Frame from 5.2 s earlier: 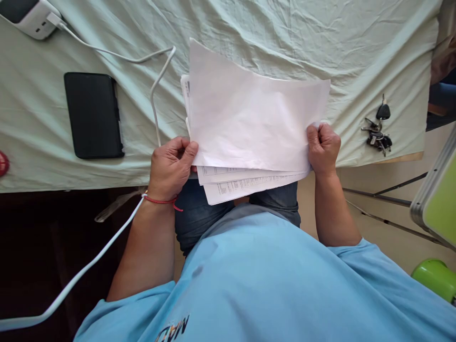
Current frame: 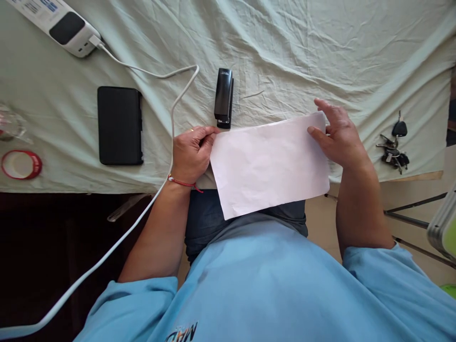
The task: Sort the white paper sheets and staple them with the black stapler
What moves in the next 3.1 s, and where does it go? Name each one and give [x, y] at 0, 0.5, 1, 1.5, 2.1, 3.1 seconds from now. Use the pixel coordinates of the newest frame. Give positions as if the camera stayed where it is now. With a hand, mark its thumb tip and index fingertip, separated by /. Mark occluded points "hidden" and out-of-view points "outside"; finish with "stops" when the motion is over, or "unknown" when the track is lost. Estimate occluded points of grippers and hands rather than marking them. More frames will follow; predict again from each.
stack of white paper sheets: [271, 165] [268, 168] [269, 167] [277, 163] [280, 164] [286, 156]
left hand: [213, 135]/[221, 134] [210, 133]/[217, 132] [210, 128]/[207, 119] [217, 119]/[209, 112] [219, 119]/[224, 111] [220, 121]/[229, 115]
right hand: [309, 131]/[310, 103] [298, 125]/[294, 122] [313, 118]/[315, 115] [318, 135]/[322, 141] [322, 135]/[325, 141] [327, 123]/[332, 132]

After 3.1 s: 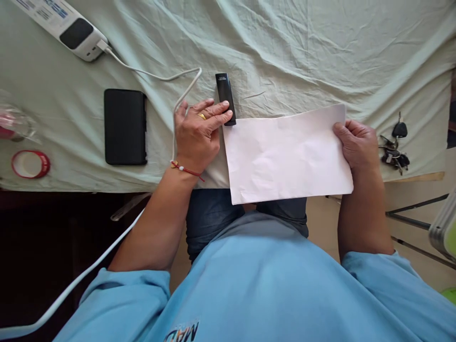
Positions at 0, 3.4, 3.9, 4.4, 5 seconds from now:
stack of white paper sheets: [286, 157] [273, 175] stops
left hand: [222, 122]/[230, 116] [217, 146]/[217, 150] stops

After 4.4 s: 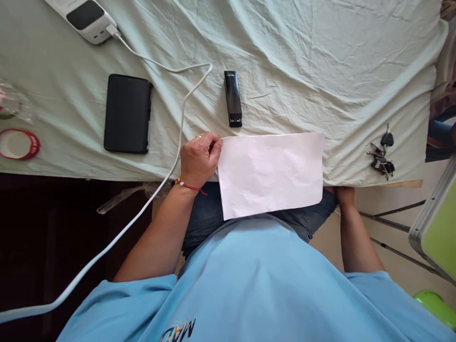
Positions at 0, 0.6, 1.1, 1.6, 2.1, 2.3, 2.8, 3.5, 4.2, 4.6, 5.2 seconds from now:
stack of white paper sheets: [271, 174] [271, 174] [272, 175] [282, 144] [271, 138] [275, 131] [278, 128] [280, 123] [286, 117] [289, 113] [285, 118]
left hand: [220, 142]/[220, 145] [220, 141]/[219, 145] [218, 141]/[216, 144] [223, 142]/[209, 127] [223, 144]/[214, 152] [225, 150]/[220, 150] [226, 154]/[220, 151] [225, 148]/[221, 150] [224, 162]/[224, 136] [222, 153]/[226, 153] [225, 152]/[222, 155]
right hand: [328, 174]/[332, 171] [347, 174]/[341, 180] [317, 165]/[315, 161] [331, 147]/[328, 149] [320, 134]/[322, 150] [326, 133]/[326, 150] [332, 135]/[330, 151] [336, 134]/[334, 152] [343, 133]/[334, 148] [346, 132]/[334, 142] [342, 133]/[329, 143]

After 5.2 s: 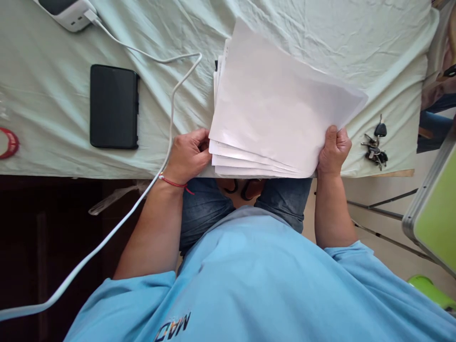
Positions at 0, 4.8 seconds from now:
stack of white paper sheets: [279, 109] [265, 85]
right hand: [336, 123]/[324, 134] [318, 102]/[310, 107]

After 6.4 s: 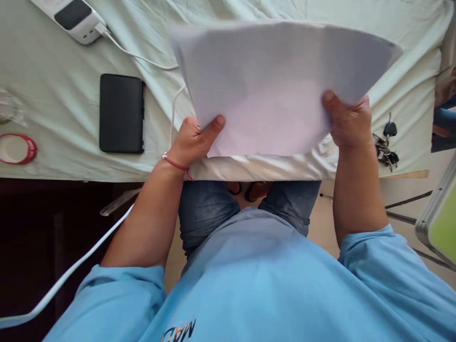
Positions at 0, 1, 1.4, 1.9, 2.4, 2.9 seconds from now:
stack of white paper sheets: [274, 87] [277, 152] [277, 151] [282, 146] [283, 147] [274, 156]
left hand: [224, 116]/[221, 126] [218, 124]/[222, 126] [217, 123]/[220, 127] [218, 118]/[222, 97] [231, 125]/[236, 108] [217, 139]/[213, 121]
right hand: [324, 96]/[323, 91] [315, 127]/[316, 131] [319, 123]/[320, 128] [322, 117]/[327, 127] [322, 117]/[325, 128] [324, 130]/[327, 143]

